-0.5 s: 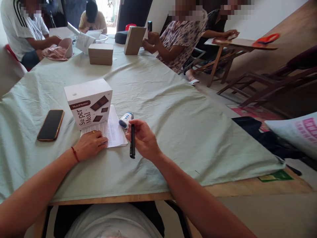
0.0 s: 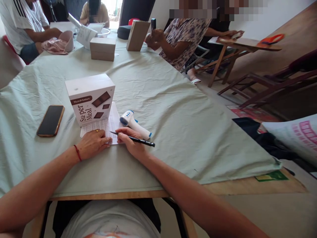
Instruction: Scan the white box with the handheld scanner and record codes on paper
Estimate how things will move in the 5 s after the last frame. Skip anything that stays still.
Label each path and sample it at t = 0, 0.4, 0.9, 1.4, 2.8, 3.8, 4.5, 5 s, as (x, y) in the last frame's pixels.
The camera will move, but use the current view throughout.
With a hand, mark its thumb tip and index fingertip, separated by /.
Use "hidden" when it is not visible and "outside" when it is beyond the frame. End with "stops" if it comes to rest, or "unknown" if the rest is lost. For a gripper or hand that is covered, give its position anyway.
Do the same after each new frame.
black pen: (133, 139) (137, 138) (135, 132) (135, 132) (139, 134) (138, 137) stops
right hand: (117, 134)/(115, 133) (119, 137)/(117, 136) (118, 136)/(119, 136) (117, 137)/(119, 136) (121, 137)/(123, 137) (121, 138)/(123, 141) stops

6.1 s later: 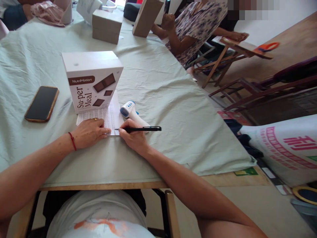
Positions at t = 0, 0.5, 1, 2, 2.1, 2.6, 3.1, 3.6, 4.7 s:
white Super Meal box: (92, 83) (92, 83) (92, 83) (92, 83) (94, 83) (102, 85) (106, 93) stops
black pen: (138, 129) (140, 128) (139, 128) (120, 136) stops
white and blue handheld scanner: (133, 115) (133, 115) (133, 115) (133, 115) (133, 115) (133, 115) (135, 109) (123, 127) (122, 129)
left hand: (106, 135)/(107, 133) (106, 135)/(108, 133) (106, 135)/(108, 133) (84, 97)/(56, 75) unknown
right hand: (120, 129)/(123, 132) (122, 129)/(124, 131) (122, 129)/(124, 132) (124, 126)/(116, 122) (125, 126)/(116, 122) (128, 123)/(120, 120) (133, 116)/(134, 110) (118, 130)/(118, 132) (117, 133)/(120, 135)

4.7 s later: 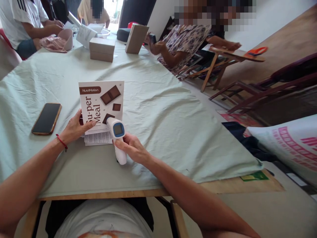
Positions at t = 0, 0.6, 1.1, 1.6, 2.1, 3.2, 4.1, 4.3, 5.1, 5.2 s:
white Super Meal box: (102, 107) (102, 106) (101, 106) (82, 94) stops
black pen: (119, 145) (119, 145) (119, 145) (119, 145) (119, 145) (131, 139) stops
white and blue handheld scanner: (118, 139) (136, 154) (136, 146) (127, 128) (126, 125) (130, 127) stops
left hand: (98, 122)/(93, 115) (99, 122)/(93, 113) (98, 122)/(92, 113) (84, 114)/(72, 104) (79, 116)/(55, 92) (108, 142)/(106, 144) stops
right hand: (114, 142)/(117, 144) (126, 157)/(131, 157) (129, 151)/(132, 148) (124, 132)/(127, 126) (121, 134)/(120, 130) (117, 136)/(116, 130) (117, 138)/(117, 141) stops

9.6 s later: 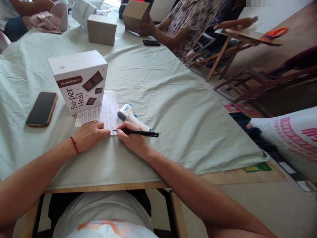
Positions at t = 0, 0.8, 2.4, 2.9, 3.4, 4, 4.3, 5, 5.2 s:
white Super Meal box: (79, 81) (79, 81) (79, 81) (80, 82) (87, 87) (97, 94) (97, 94) (99, 96) (99, 96)
black pen: (136, 132) (137, 132) (120, 141) stops
white and blue handheld scanner: (132, 118) (132, 118) (132, 118) (132, 118) (132, 118) (129, 123) (118, 127) (117, 131) (117, 132)
left hand: (107, 134)/(107, 135) (108, 134)/(107, 135) (95, 113)/(91, 110) (82, 105)/(68, 91) unknown
right hand: (119, 130)/(120, 134) (120, 130)/(119, 134) (123, 129)/(117, 130) (117, 133)/(117, 127) (121, 127)/(122, 123) (123, 128)/(121, 128) (113, 130)/(113, 133) (111, 132)/(114, 137) (112, 133)/(114, 136)

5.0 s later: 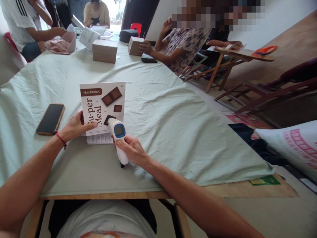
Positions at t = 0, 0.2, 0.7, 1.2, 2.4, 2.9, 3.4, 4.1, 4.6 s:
white Super Meal box: (104, 108) (104, 108) (103, 108) (98, 106) (83, 94) (88, 90) stops
black pen: (122, 165) (122, 165) (122, 165) (122, 165) (122, 165) (122, 141) (130, 141) (143, 141) (140, 143)
white and blue handheld scanner: (119, 139) (120, 140) (137, 144) (140, 138) (135, 129) stops
left hand: (99, 125)/(95, 115) (100, 126)/(95, 115) (100, 125)/(94, 114) (98, 124)/(92, 116) (87, 113)/(77, 101) (107, 132)/(109, 132) (109, 139)/(110, 142) (108, 140)/(113, 142) (107, 141)/(113, 142)
right hand: (114, 141)/(117, 145) (115, 142)/(117, 144) (128, 143)/(132, 146) (131, 142)/(134, 143) (132, 135)/(136, 131) (121, 142)/(118, 137) unknown

